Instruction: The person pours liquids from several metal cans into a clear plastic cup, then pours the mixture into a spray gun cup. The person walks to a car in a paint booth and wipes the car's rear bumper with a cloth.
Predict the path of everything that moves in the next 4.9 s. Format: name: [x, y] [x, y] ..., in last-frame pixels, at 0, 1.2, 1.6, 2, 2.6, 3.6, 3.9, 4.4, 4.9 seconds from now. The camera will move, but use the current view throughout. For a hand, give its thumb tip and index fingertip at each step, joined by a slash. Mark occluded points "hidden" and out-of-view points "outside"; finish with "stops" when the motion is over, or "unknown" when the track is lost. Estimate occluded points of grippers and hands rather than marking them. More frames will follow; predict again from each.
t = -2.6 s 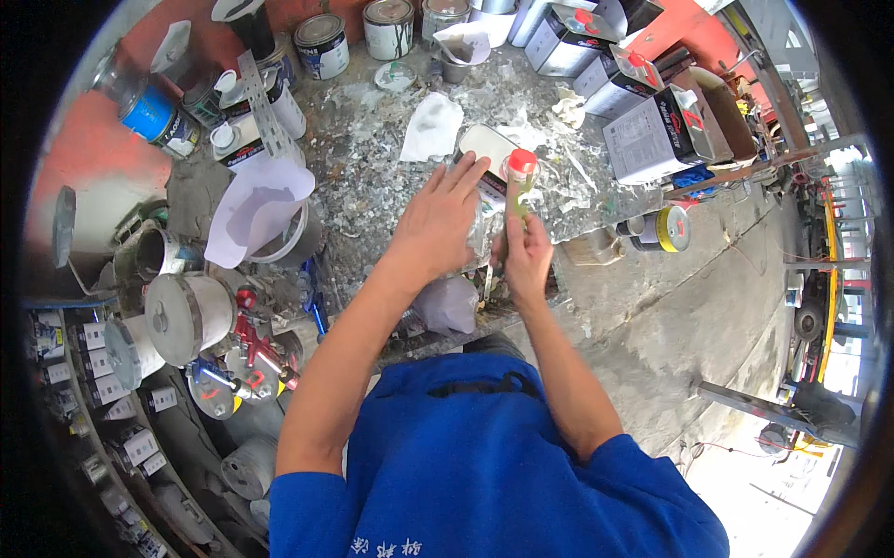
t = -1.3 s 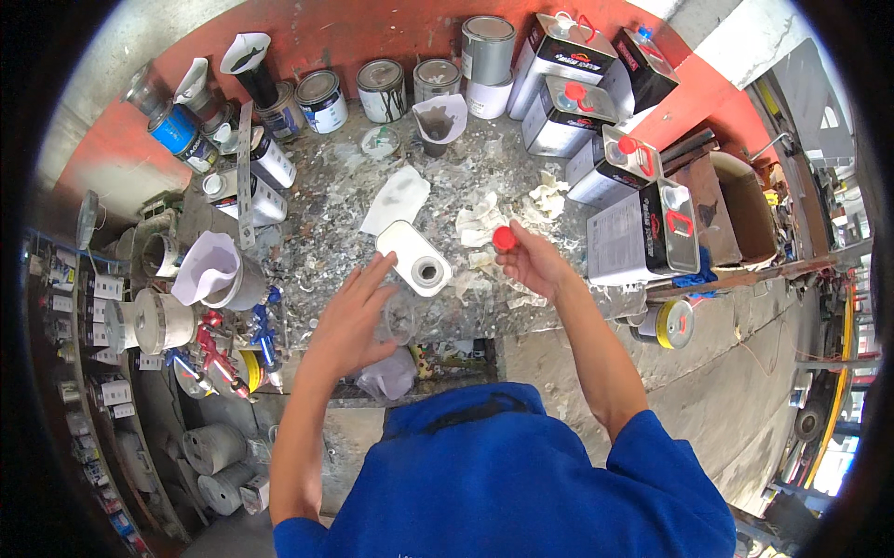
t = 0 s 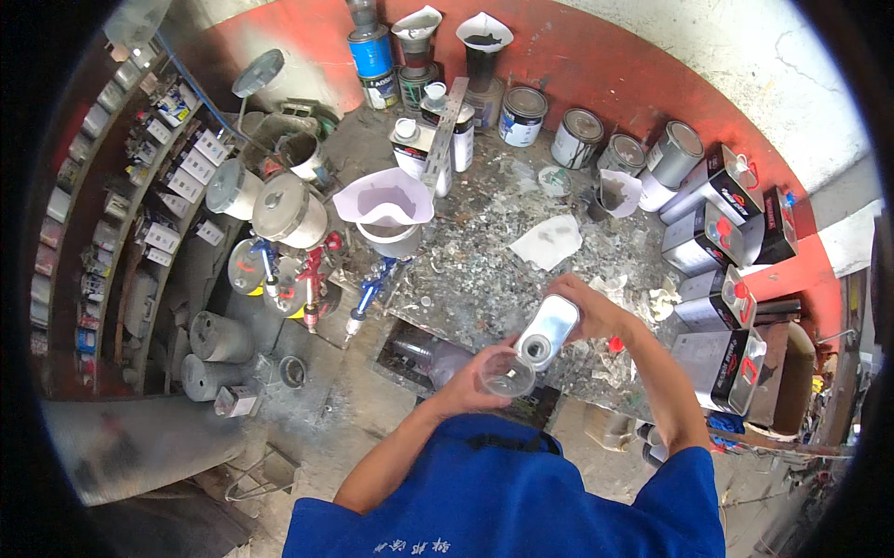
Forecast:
small rectangular Bonanza metal can: [548, 329] [759, 276] [765, 278] [745, 288] [727, 285] [793, 245] [834, 228] [854, 214] [858, 213]
clear plastic cup: [506, 374] [609, 237] [625, 244] [392, 146] [364, 172] [587, 153] [676, 166] [719, 180] [722, 183]
left hand: [508, 404]/[515, 350] [600, 222]/[621, 194] [622, 273]/[630, 192] [382, 176]/[405, 111] [350, 191]/[382, 145] [549, 135]/[579, 99] [653, 164]/[665, 104] [696, 186]/[702, 115] [697, 181]/[708, 124]
right hand: [562, 344]/[545, 297] [766, 345]/[806, 263] [773, 347]/[812, 261] [757, 348]/[792, 268] [742, 346]/[772, 264] [802, 318]/[837, 216] unknown

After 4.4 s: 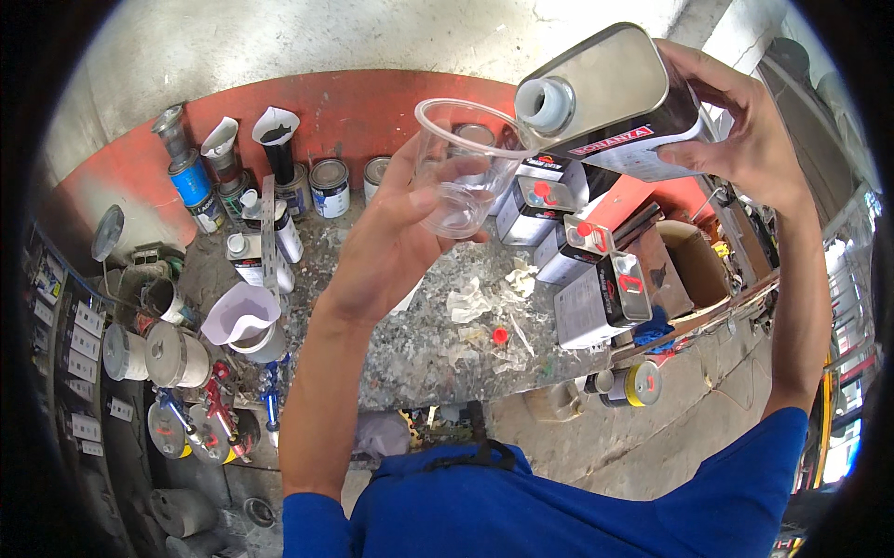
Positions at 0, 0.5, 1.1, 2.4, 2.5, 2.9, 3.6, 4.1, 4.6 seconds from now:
small rectangular Bonanza metal can: [617, 105] [615, 103] [613, 103] [626, 111] [628, 112] [636, 129] [537, 256] [491, 294] [484, 302]
clear plastic cup: [464, 166] [469, 167] [471, 167] [480, 171] [482, 171] [488, 179] [197, 273] [188, 315] [208, 294]
left hand: [428, 187]/[438, 123] [430, 182]/[445, 127] [431, 182]/[449, 126] [445, 195]/[465, 130] [447, 196]/[466, 131] [460, 202]/[475, 139] [211, 320]/[189, 252] [191, 345]/[174, 296] [184, 316]/[210, 271]
right hand: [677, 161]/[650, 50] [685, 154]/[647, 40] [679, 164]/[632, 38] [694, 173]/[646, 41] [696, 172]/[649, 47] [699, 179]/[666, 71] [581, 290]/[564, 217] [530, 320]/[514, 252] [526, 327]/[511, 267]

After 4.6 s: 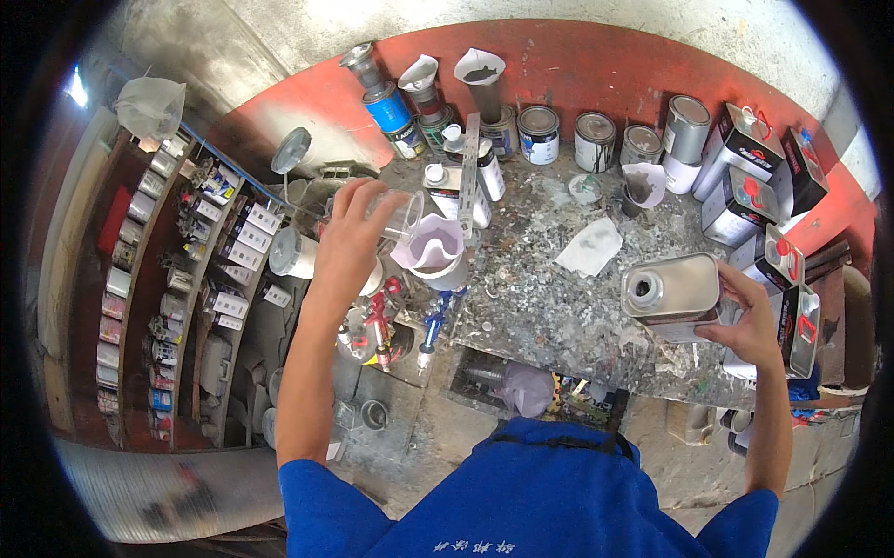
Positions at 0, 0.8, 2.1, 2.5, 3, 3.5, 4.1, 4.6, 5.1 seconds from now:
small rectangular Bonanza metal can: [673, 296] [640, 313] [604, 321] stops
red screw cap: [673, 334] [673, 334] [673, 334] [677, 325] [623, 312] [609, 309] stops
clear plastic cup: [394, 218] [400, 213] [409, 319] [585, 410] [624, 402] [621, 394] [627, 394] stops
left hand: [364, 233]/[400, 197] [364, 228]/[409, 195] [421, 330]/[397, 282] [584, 420]/[591, 377] [601, 403]/[626, 375] [611, 392]/[634, 369] [616, 388]/[636, 369] stops
right hand: [702, 337]/[707, 266] [662, 352]/[666, 287] [672, 356]/[684, 341] [667, 332]/[678, 321] [625, 328]/[623, 295] [623, 324]/[612, 305] [624, 326]/[633, 306] [629, 332]/[622, 307] [622, 329]/[629, 302]

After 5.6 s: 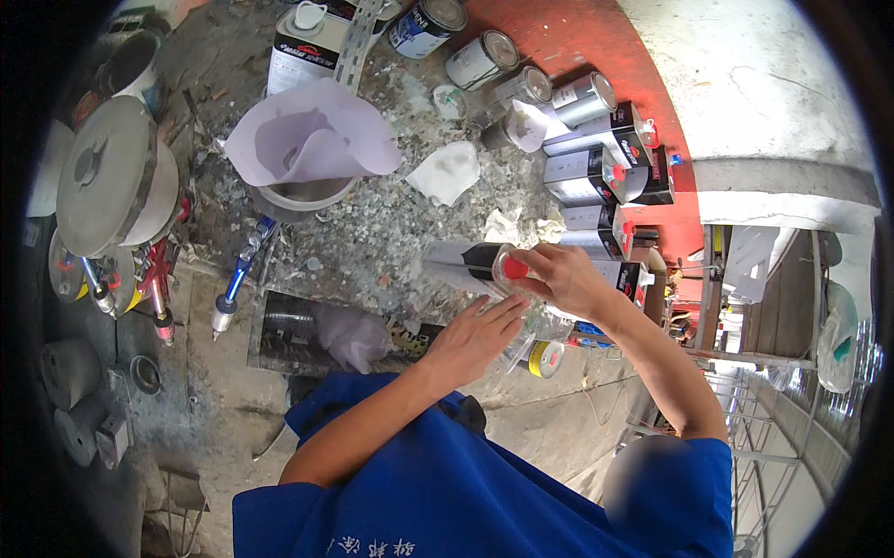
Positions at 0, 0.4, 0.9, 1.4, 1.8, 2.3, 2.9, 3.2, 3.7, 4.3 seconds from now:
small rectangular Bonanza metal can: [476, 265] [480, 265] [494, 270] [652, 205] [690, 174] [694, 176] [719, 188] stops
red screw cap: [515, 266] [513, 264] [501, 271] [669, 192] [719, 168] [725, 172] [735, 178] [742, 182] stops
clear plastic cup: [510, 349] [510, 348] [501, 360] [449, 339] [475, 316] [464, 289] [273, 57] [291, 47] [138, 144] [213, 279]
lilac paper paint strainer: [310, 135] [310, 135] [310, 135] [310, 135] [310, 135] [310, 135] [310, 135] [310, 135] [311, 134] [327, 95]
left hand: [497, 341]/[519, 318] [497, 339]/[518, 316] [477, 362]/[507, 331] [457, 359]/[450, 310] [489, 334]/[467, 290] [482, 310]/[455, 265] [181, 121]/[309, 1] [211, 57]/outside [184, 216]/[136, 116] [255, 325]/[183, 254]
right hand: [515, 286]/[519, 255] [504, 269]/[519, 261] [515, 296]/[535, 245] [673, 219]/[678, 215] [702, 174]/[706, 193] [701, 185]/[716, 192] [712, 189]/[734, 183] [677, 206]/[714, 190] [370, 203]/[382, 143] [413, 142]/[418, 130]

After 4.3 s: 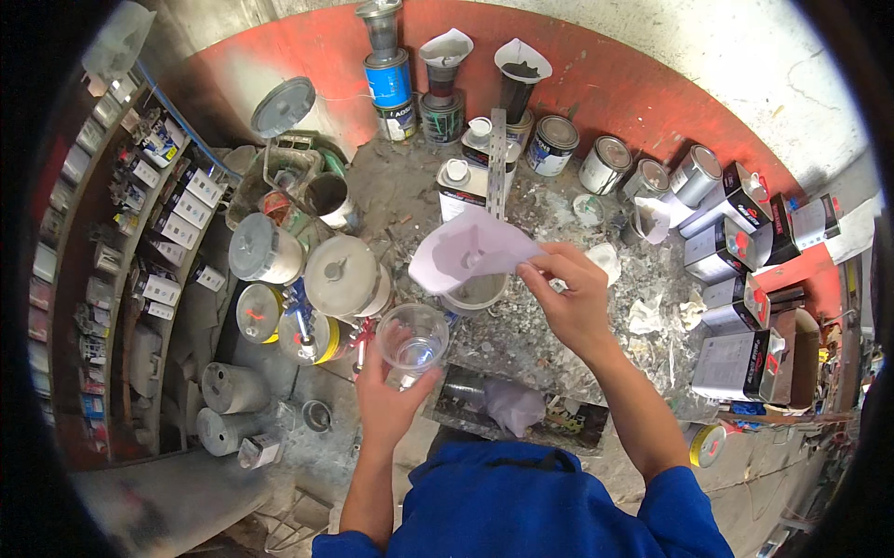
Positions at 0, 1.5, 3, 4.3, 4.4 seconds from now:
clear plastic cup: [412, 343] [402, 362] hidden hidden hidden
lilac paper paint strainer: [472, 251] [382, 323] hidden hidden hidden
perforated metal mixing stick: [497, 165] [497, 165] [686, 209] [546, 236] [552, 228]
left hand: [435, 373]/[393, 327] [431, 370]/[391, 327] [440, 377]/[424, 359] [439, 348]/[431, 329] [436, 353]/[428, 333]
right hand: [528, 268]/[531, 260] [522, 251]/[508, 215] [749, 193]/[736, 186] [521, 263]/[510, 242] [523, 256]/[514, 236]

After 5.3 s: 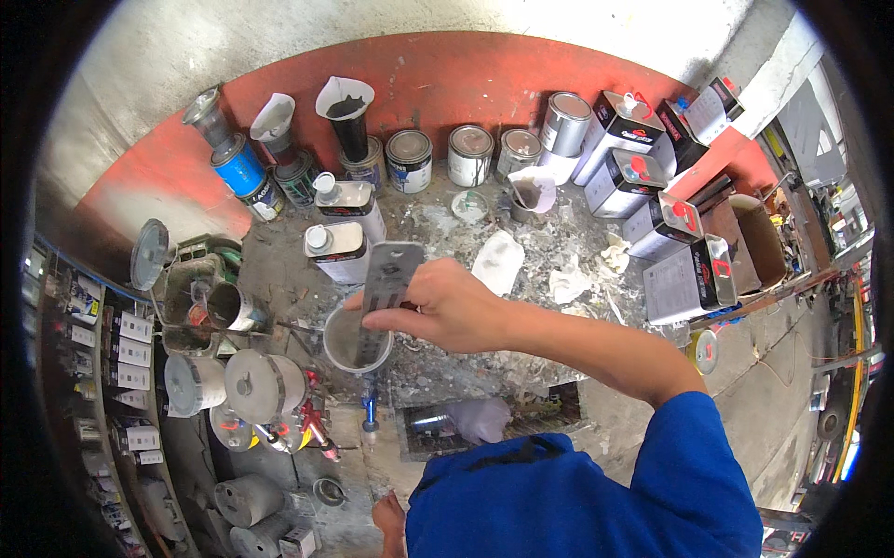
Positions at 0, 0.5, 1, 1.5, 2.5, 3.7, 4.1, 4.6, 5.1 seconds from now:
perforated metal mixing stick: [383, 296] [393, 292] [398, 282] [456, 248] [516, 246] [497, 264] stops
round gray spray cup lid: [149, 254] [149, 254] [149, 254] [149, 254] [149, 254] [276, 271] [446, 358] [366, 334] [368, 332]
left hand: [391, 491]/[392, 502] [391, 489]/[396, 502] [393, 493]/[388, 485] [398, 500]/[393, 484] [394, 499]/[387, 488] [310, 317]/[217, 242] [478, 412]/[384, 335] [433, 424]/[374, 403] [401, 404]/[367, 391]
right hand: [371, 327]/[357, 306] [382, 316]/[366, 291] [383, 311]/[366, 287] [437, 260]/[422, 236] [546, 266]/[531, 266] [519, 317]/[481, 304] [485, 334]/[437, 327] [405, 348]/[325, 327] [403, 354]/[319, 320]

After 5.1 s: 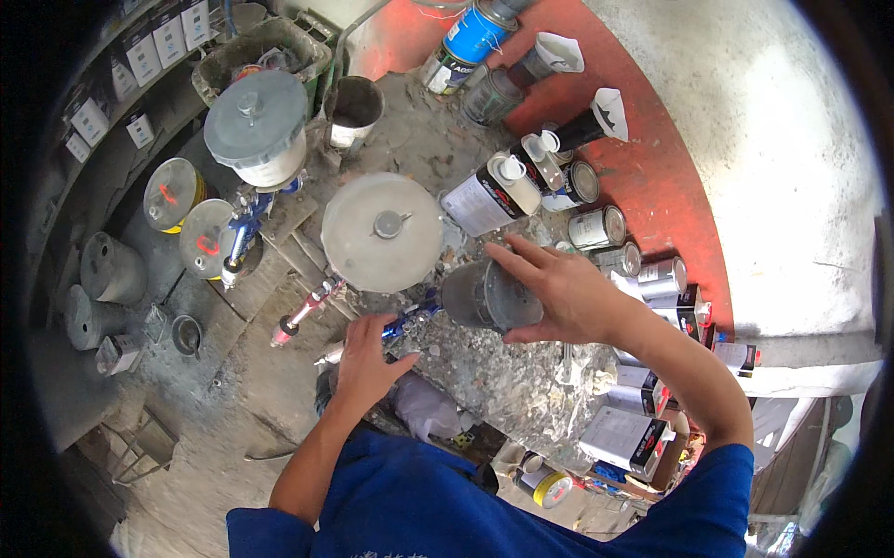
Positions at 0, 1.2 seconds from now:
round gray spray cup lid: [510, 294] [486, 360]
blue spray gun with gray cup: [447, 301] [373, 366]
left hand: [411, 357]/[390, 318] [349, 350]/[339, 332]
right hand: [524, 340]/[492, 243] [457, 407]/[504, 310]

